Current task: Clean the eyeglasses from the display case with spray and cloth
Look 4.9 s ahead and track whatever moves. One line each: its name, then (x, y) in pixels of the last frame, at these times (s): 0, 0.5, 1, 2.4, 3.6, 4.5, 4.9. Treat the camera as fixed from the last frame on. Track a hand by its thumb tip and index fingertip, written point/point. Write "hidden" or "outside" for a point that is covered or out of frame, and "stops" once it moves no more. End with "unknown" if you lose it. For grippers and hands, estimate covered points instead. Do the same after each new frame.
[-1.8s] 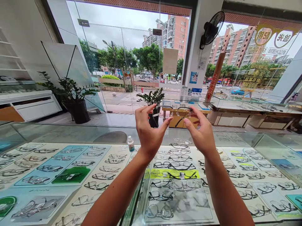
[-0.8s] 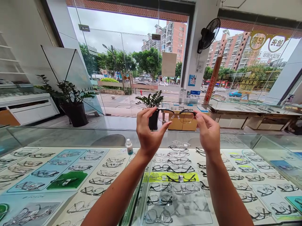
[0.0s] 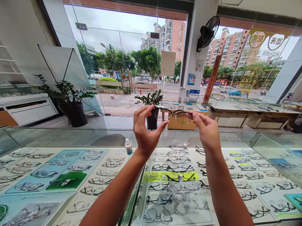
thin half-rim eyeglasses: (174, 116) (174, 115) (174, 115) (177, 126) (176, 125) (182, 133) (205, 148)
left hand: (168, 121)/(154, 106) (168, 121)/(156, 106) (169, 121)/(158, 104) (175, 132)/(173, 110) (176, 129)/(169, 107) (185, 136)/(182, 139) (206, 151)/(204, 152)
right hand: (193, 113)/(189, 112) (195, 114)/(187, 113) (193, 115)/(188, 113) (181, 127)/(182, 131) (178, 126)/(179, 127) (214, 139)/(212, 137) (238, 162)/(240, 158)

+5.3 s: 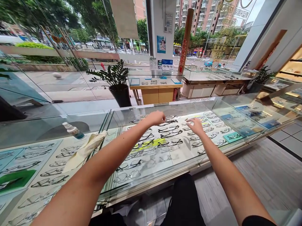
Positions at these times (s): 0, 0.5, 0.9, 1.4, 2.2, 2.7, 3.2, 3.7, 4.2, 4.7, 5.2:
black-framed eyeglasses: hidden hidden hidden (169, 119) (170, 117) (140, 122) (111, 126) (114, 127) (115, 124) (115, 126) (118, 125)
left hand: (164, 122)/(164, 123) (166, 122)/(165, 123) (166, 122)/(167, 123) (159, 114)/(158, 116) (161, 115)/(159, 114) (140, 124)/(140, 127) (109, 127)/(114, 128) (111, 128)/(117, 128) (110, 128)/(115, 129) (113, 129)/(116, 131) (115, 130)/(119, 132)
right hand: (187, 123)/(186, 122) (176, 121)/(177, 121) (174, 119)/(175, 119) (178, 118)/(179, 119) (179, 118)/(180, 119) (148, 114)/(152, 115) (114, 121)/(120, 122) (113, 129)/(118, 129) (130, 116)/(131, 115) (117, 125)/(120, 123) (121, 124)/(122, 117)

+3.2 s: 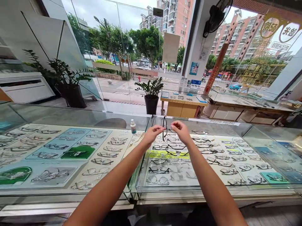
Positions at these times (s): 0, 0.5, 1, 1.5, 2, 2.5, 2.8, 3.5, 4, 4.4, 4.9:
black-framed eyeglasses: (165, 128) (166, 129) (167, 128) (167, 129) (169, 129) (167, 129) (164, 127) (168, 130) (168, 128) (173, 128) (173, 127)
left hand: (166, 128)/(165, 130) (167, 130)/(167, 131) (166, 129)/(165, 131) (167, 131)/(166, 133) (168, 132)/(167, 134) (163, 126)/(162, 128) (157, 122)/(157, 124) (168, 132)/(167, 133) (168, 131)/(168, 132) (154, 124)/(155, 123) (138, 127)/(134, 123)
right hand: (171, 125)/(171, 126) (168, 130)/(168, 132) (180, 123)/(178, 123) (171, 129)/(171, 127) (172, 129)/(172, 122) (177, 128)/(177, 122) (177, 128)/(177, 125) (164, 136)/(163, 133) (166, 133)/(164, 134) (170, 131)/(167, 133) (172, 129)/(168, 130)

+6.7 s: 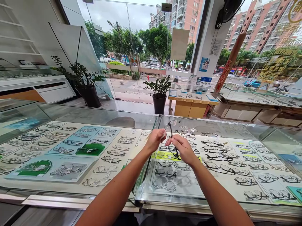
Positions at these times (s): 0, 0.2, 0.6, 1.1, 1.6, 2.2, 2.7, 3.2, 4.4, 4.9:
black-framed eyeglasses: (173, 139) (173, 139) (176, 136) (179, 133) (179, 133) (173, 140) (175, 137) (176, 136) stops
small spray bottle: (162, 136) (162, 136) (161, 136) (166, 142) (164, 140) (161, 135) (135, 127) stops
cream cleaning cloth: (144, 146) (144, 146) (144, 146) (144, 146) (144, 146) (144, 146) (144, 146) (144, 146) (158, 134) (171, 139)
left hand: (165, 129)/(162, 140) (165, 129)/(162, 140) (167, 130)/(161, 141) (176, 139)/(164, 145) (172, 135)/(163, 143) (165, 128)/(160, 140) (141, 122)/(138, 124) (141, 129)/(138, 124) (157, 132)/(157, 132) (168, 127)/(166, 131)
right hand: (171, 139)/(166, 147) (171, 138)/(166, 146) (174, 135)/(169, 142) (179, 132)/(174, 137) (178, 132)/(173, 138) (171, 138)/(168, 146) (175, 135)/(171, 142) (175, 136)/(172, 141) (176, 134)/(173, 140) (177, 133)/(174, 140)

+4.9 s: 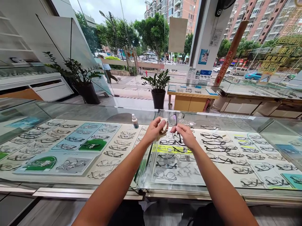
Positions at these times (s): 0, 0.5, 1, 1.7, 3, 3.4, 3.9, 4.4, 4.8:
cream cleaning cloth: (163, 126) (163, 127) (165, 127) (173, 122) hidden (169, 122) (173, 123) (171, 125) (168, 124)
left hand: (166, 120)/(164, 124) (169, 124)/(166, 126) (168, 123)/(159, 130) (168, 121)/(170, 120) unknown
right hand: (175, 126)/(173, 133) (173, 127)/(172, 136) (172, 129)/(171, 137) (171, 129)/(167, 137) (172, 129)/(168, 137) (172, 129)/(168, 137) (172, 129)/(170, 138) (169, 132)/(167, 141) (168, 133)/(168, 142)

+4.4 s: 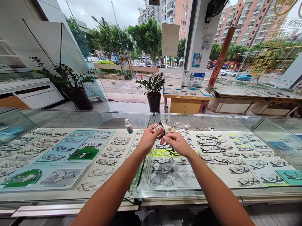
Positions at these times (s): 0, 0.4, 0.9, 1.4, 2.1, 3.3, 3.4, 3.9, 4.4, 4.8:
black-framed eyeglasses: (165, 135) (165, 135) (167, 135) (166, 135) (166, 134) (167, 134) (166, 134) (173, 128) (172, 128) (171, 128)
cream cleaning cloth: (164, 129) (161, 128) (165, 126) (166, 128) (164, 127) (164, 126) (163, 127) (161, 124) (169, 138) (166, 138)
left hand: (164, 128)/(161, 132) (162, 125)/(160, 129) (165, 127)/(166, 127) (161, 125)/(164, 131) (160, 125)/(165, 126) (164, 130)/(165, 126) (165, 129)/(165, 127) (155, 120)/(163, 120) (169, 132)/(172, 135) (168, 132)/(171, 129)
right hand: (163, 137)/(162, 145) (162, 137)/(163, 146) (164, 134)/(163, 143) (162, 136)/(162, 145) (164, 134)/(162, 140) (166, 134)/(163, 139) (164, 135)/(162, 140) (172, 129)/(168, 133) (171, 129)/(166, 131) (170, 129)/(166, 131)

